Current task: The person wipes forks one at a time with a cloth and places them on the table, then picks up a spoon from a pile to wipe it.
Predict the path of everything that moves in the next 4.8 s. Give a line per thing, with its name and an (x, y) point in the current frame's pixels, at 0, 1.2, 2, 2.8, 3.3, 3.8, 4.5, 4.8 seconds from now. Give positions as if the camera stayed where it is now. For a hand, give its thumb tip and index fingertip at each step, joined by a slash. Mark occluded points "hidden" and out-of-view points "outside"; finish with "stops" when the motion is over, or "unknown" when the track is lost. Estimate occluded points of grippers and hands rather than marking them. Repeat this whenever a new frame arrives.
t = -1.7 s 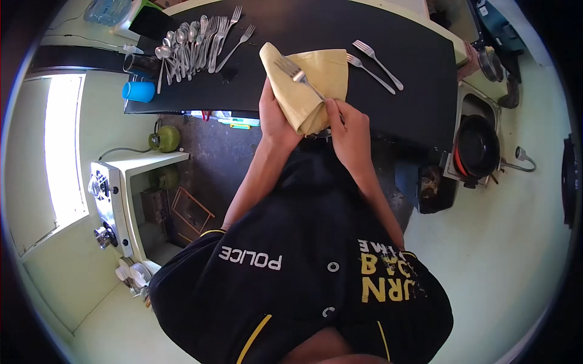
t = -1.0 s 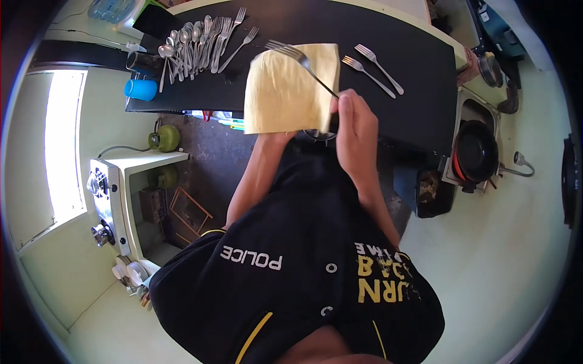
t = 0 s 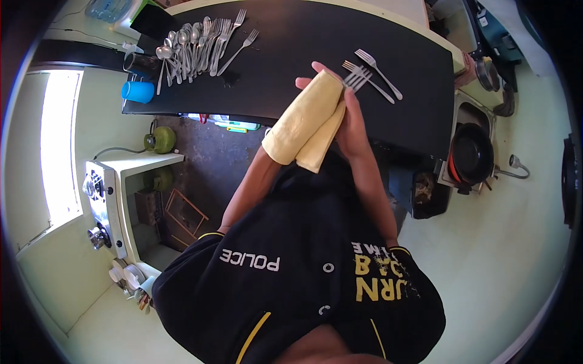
yellow cloth: (305, 121) (301, 133) (255, 138) stops
silver fork: (347, 88) (425, 107) (371, 61) (380, 72) (379, 71) (379, 71) hidden hidden
silver fork: (380, 72) (380, 72) (380, 72) (380, 72) (386, 63) (390, 59) (376, 64) (375, 66)
left hand: (309, 103)/(321, 92) (287, 107)/(300, 115) (247, 117)/(262, 110) (252, 112)/(267, 106) (250, 113)/(265, 107) stops
right hand: (349, 86)/(312, 71) (450, 76)/(429, 72) (372, 56)/(374, 48) (362, 54)/(372, 45) (393, 67)/(394, 58) (392, 62)/(395, 58) (377, 70)/(380, 65) (378, 71)/(380, 66)

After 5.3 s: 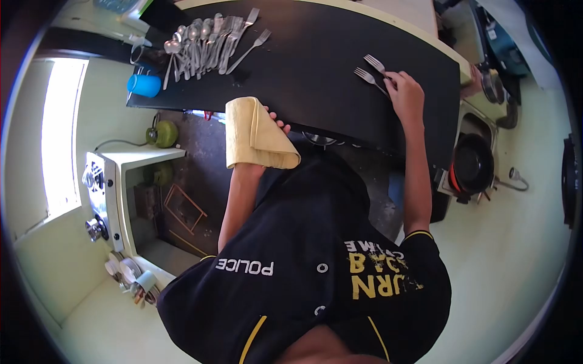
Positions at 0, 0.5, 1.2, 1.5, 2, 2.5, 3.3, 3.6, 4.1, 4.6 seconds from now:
yellow cloth: (256, 136) (221, 128) (170, 121) (170, 109) (178, 85) (239, 76) (302, 80) (306, 81) (348, 129) (344, 134)
silver fork: hidden hidden (214, 50) (211, 48) (197, 50) (238, 45) (324, 47) (305, 38) (377, 96) (389, 107)
left hand: (249, 115)/(264, 109) (200, 122)/(213, 108) (156, 118)/(165, 104) (155, 105)/(165, 92) (175, 78)/(187, 65) (241, 67)/(246, 68) (320, 78)/(315, 61) (311, 70)/(320, 66) (363, 120)/(368, 116) (360, 119)/(365, 123)
right hand: (388, 81)/(390, 76) (269, 65)/(265, 59) (224, 43)/(222, 40) (220, 41)/(219, 36) (202, 51)/(210, 53) (244, 68)/(252, 69) (333, 66)/(339, 65) (343, 86)/(349, 74) (390, 67)/(377, 85) (437, 75)/(417, 97)

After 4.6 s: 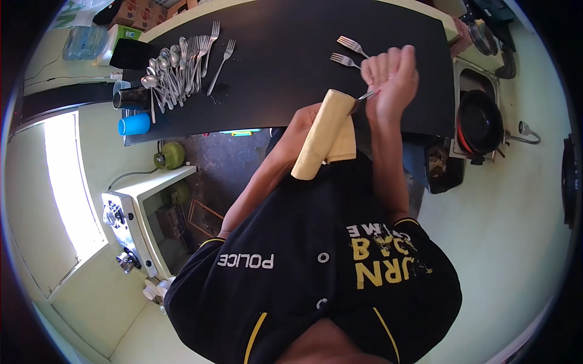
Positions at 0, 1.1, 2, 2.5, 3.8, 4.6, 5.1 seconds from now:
yellow cloth: (326, 134) (286, 94) (298, 108) (286, 103) (268, 120) (303, 141) (289, 130)
silver fork: (366, 96) (294, 91) (260, 82) (246, 94) (253, 75) (324, 94) (373, 57)
left hand: (339, 115)/(347, 116) (254, 87)/(277, 73) (269, 93)/(289, 89) (253, 96)/(267, 90) (269, 118)/(278, 100) (309, 122)/(318, 107) (275, 123)/(286, 104)
right hand: (412, 46)/(395, 76) (325, 100)/(313, 89) (289, 126)/(285, 111) (302, 132)/(294, 122) (311, 111)/(308, 100) (327, 74)/(300, 93) (397, 36)/(366, 46)

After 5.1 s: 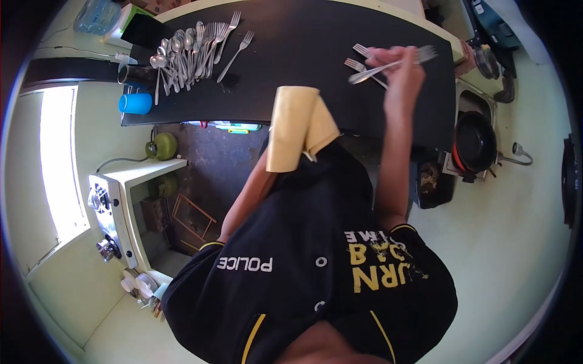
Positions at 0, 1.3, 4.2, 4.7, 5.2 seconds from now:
yellow cloth: (299, 126) (279, 130) hidden hidden (167, 139)
silver fork: (392, 65) (372, 57) hidden hidden hidden
left hand: (287, 116)/(298, 100) (260, 112)/(274, 100) unknown
right hand: (416, 49)/(386, 54) (366, 59)/(374, 47) (216, 44)/(213, 42) (222, 47)/(219, 44) (212, 34)/(210, 30)

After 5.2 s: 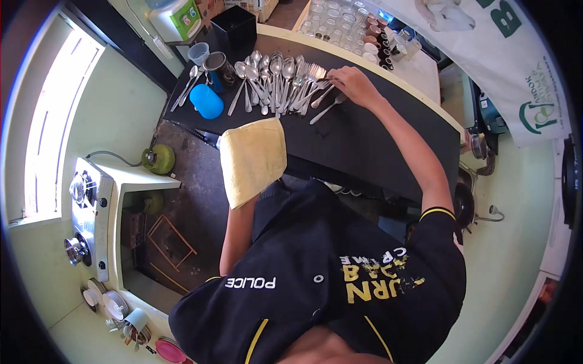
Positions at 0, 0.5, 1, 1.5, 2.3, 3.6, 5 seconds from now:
yellow cloth: (252, 159) (305, 168) (357, 231) (361, 249) (334, 227) (346, 231) (350, 242)
silver fork: (314, 87) (355, 116) (372, 199) (371, 220) (330, 202) (347, 207) (361, 209)
left hand: (239, 160)/(242, 142) (296, 164)/(304, 145) (366, 229)/(372, 218) (369, 243)/(376, 235) (331, 220)/(335, 215) (347, 238)/(348, 227) (357, 242)/(357, 226)
right hand: (334, 81)/(332, 76) (362, 125)/(352, 126) (377, 216)/(383, 207) (374, 245)/(376, 242) (352, 235)/(348, 242) (369, 251)/(363, 253) (377, 260)/(372, 255)

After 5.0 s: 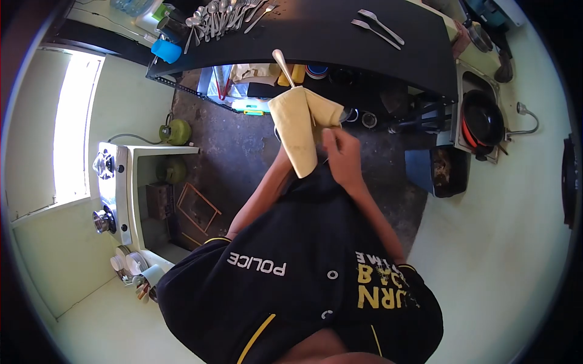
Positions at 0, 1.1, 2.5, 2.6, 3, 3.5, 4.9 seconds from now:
yellow cloth: (302, 125) (330, 159) (281, 95) (270, 88) (260, 57) (252, 23) (296, 30)
silver fork: (287, 74) (376, 120) (324, 122) (335, 112) (282, 68) (296, 50) (384, 19)
left hand: (306, 120)/(309, 107) (339, 152)/(340, 140) (283, 82)/(275, 63) (281, 74)/(269, 55) (238, 48)/(255, 33) (238, 8)/(252, 4) (276, 11)/(288, 9)
right hand: (327, 132)/(326, 132) (413, 93)/(401, 117) (334, 130)/(342, 145) (343, 119)/(345, 132) (293, 73)/(298, 86) (303, 54)/(306, 68) (392, 26)/(397, 26)

